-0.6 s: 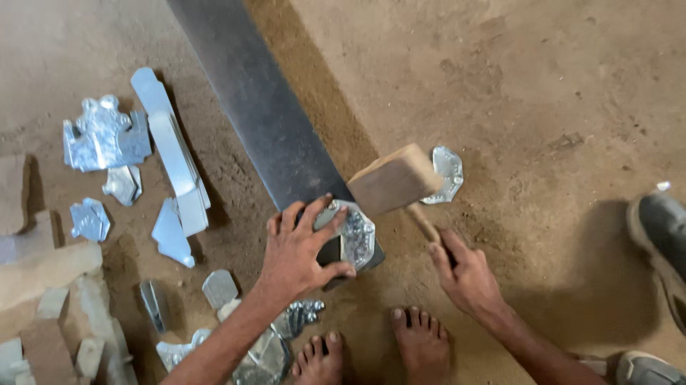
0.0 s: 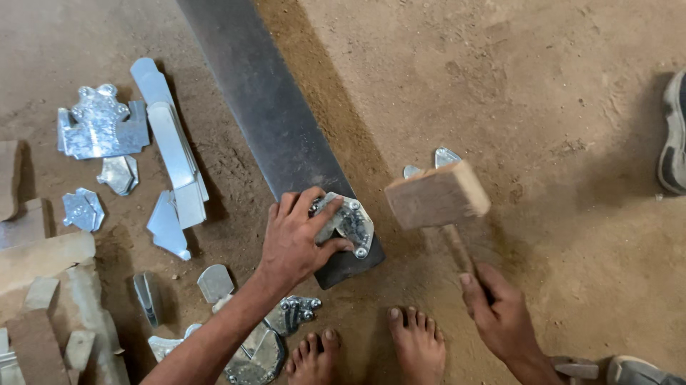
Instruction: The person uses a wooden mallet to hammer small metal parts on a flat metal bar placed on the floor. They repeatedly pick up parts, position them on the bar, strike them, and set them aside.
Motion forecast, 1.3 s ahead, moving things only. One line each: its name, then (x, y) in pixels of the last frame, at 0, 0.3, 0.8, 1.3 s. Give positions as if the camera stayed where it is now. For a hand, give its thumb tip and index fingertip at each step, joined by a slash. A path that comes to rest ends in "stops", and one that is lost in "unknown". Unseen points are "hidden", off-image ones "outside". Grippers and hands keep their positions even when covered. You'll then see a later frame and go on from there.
wooden mallet: (439, 201) (422, 204) (431, 221) (441, 176)
left hand: (350, 253)/(337, 203) (347, 246)/(338, 200) (352, 246)/(353, 202) (352, 234)/(332, 194)
right hand: (467, 282)/(460, 269) (455, 275)/(458, 258) (460, 284)/(456, 276) (461, 257)/(454, 244)

